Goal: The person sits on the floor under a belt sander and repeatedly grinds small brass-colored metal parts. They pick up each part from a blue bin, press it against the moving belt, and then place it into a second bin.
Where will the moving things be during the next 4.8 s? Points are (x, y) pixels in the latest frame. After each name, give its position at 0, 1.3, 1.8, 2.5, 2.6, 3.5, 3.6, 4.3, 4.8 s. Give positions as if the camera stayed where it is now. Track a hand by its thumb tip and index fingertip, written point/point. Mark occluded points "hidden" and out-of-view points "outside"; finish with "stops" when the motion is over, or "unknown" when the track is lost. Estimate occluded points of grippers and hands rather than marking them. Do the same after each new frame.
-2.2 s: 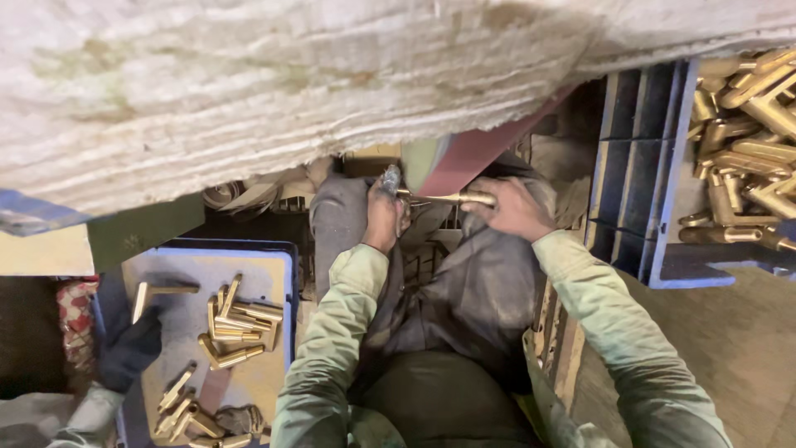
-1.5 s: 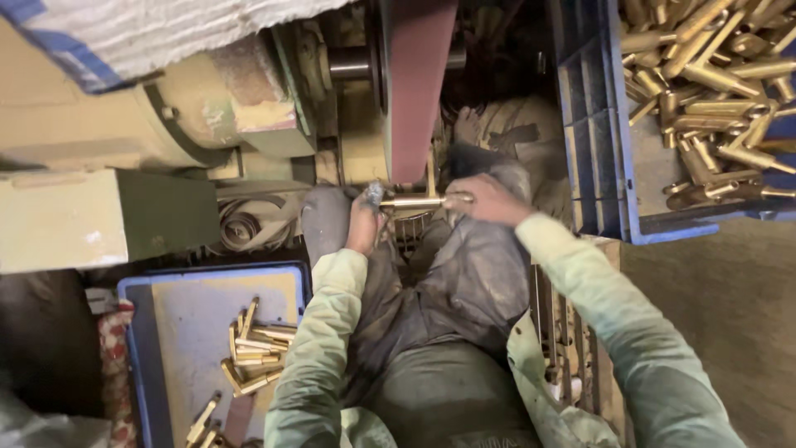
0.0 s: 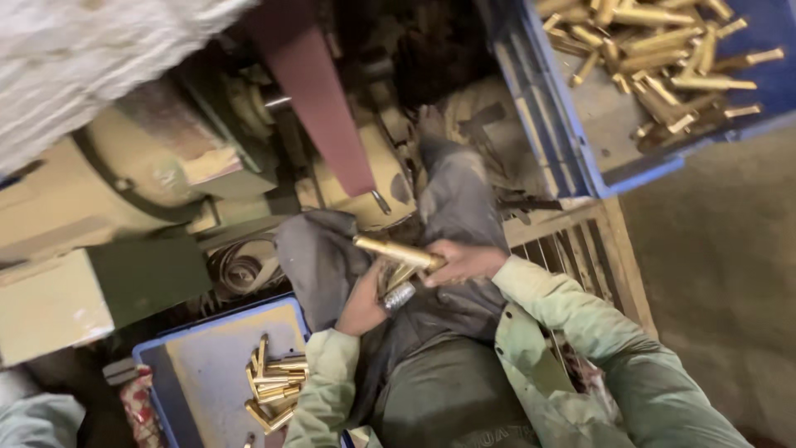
L-shaped brass part: (396, 254) (294, 353) (288, 353) stops
L-shaped brass part: hidden (600, 64) (601, 47) (425, 239) (398, 258) (363, 276) (366, 275) (399, 249) (381, 232)
short brass holding rod: (434, 263) hidden hidden hidden (432, 324) (407, 274) (415, 274) (427, 277) (430, 215)
left hand: (400, 293)/(392, 259) (276, 330)/(281, 319) (275, 339)/(279, 328) (415, 239)/(414, 228) (396, 249)/(396, 235) (367, 266)/(369, 251) (370, 269)/(370, 251) (407, 256)/(391, 241) (332, 239)/(340, 228)
right hand: (428, 285)/(422, 270) (593, 79)/(590, 76) (596, 64)/(608, 51) (464, 299)/(453, 287) (439, 327)/(415, 302) (423, 266)/(415, 269) (426, 255)/(415, 279) (414, 298)/(422, 294) (429, 228)/(426, 207)

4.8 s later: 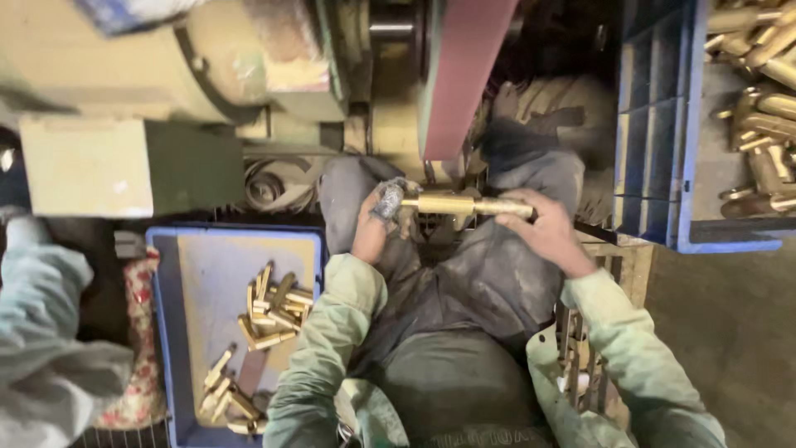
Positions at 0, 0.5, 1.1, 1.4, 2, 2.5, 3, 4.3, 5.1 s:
L-shaped brass part: (445, 205) (457, 169) (442, 169) (437, 175) (435, 169) (441, 165) (439, 166) (450, 169) (460, 165)
short brass holding rod: (502, 208) (508, 165) (486, 166) (493, 176) (483, 169) (480, 164) (481, 164) (501, 166) (499, 162)
left hand: (393, 193)/(404, 185) (410, 168)/(418, 159) (397, 156)/(406, 159) (386, 169)/(399, 163) (396, 158)/(405, 160) (398, 158)/(407, 157) (395, 167)/(402, 155) (414, 169)/(420, 159) (412, 164)/(421, 156)
right hand: (497, 221)/(501, 198) (503, 168)/(505, 171) (480, 168)/(481, 169) (490, 187)/(490, 169) (481, 175)/(483, 162) (484, 158)/(482, 166) (481, 163)/(485, 165) (500, 176)/(502, 157) (501, 156)/(511, 173)

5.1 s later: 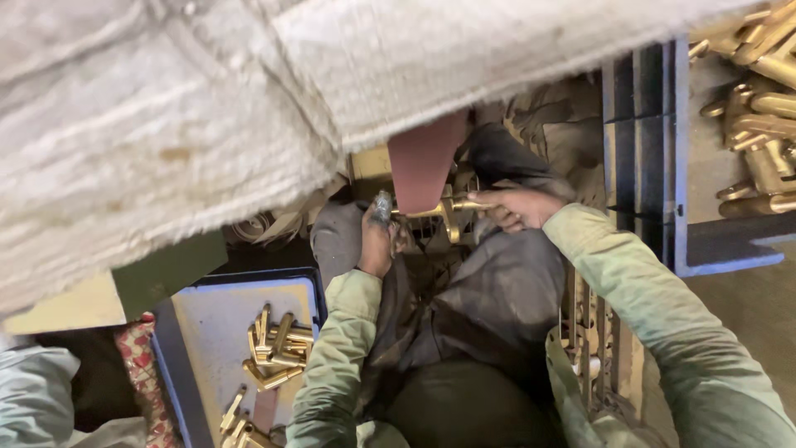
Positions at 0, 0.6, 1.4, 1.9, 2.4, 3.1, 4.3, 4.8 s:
short brass holding rod: (471, 203) (470, 217) (464, 204) (465, 212) (452, 210) (458, 209) (462, 218) (471, 212)
left hand: (383, 211)/(392, 201) (378, 219)/(386, 200) (379, 211)/(385, 202) (378, 227)/(368, 197) (377, 208)/(382, 211) (366, 209)/(372, 196) (376, 211)/(387, 207) (388, 222)/(388, 197)
right hand: (473, 197)/(485, 212) (477, 225)/(477, 205) (463, 196)/(475, 214) (476, 219)/(472, 200) (458, 207)/(463, 221) (460, 221)/(462, 200) (457, 227)/(461, 206) (464, 220)/(468, 211)

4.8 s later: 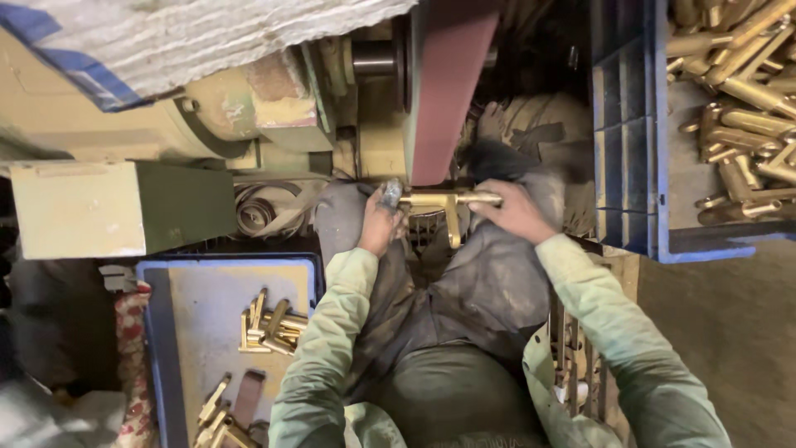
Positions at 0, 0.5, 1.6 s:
short brass holding rod: (479, 198) (480, 193) (463, 194)
left hand: (396, 206)/(398, 183) (391, 189)/(395, 180) (385, 194)/(392, 188)

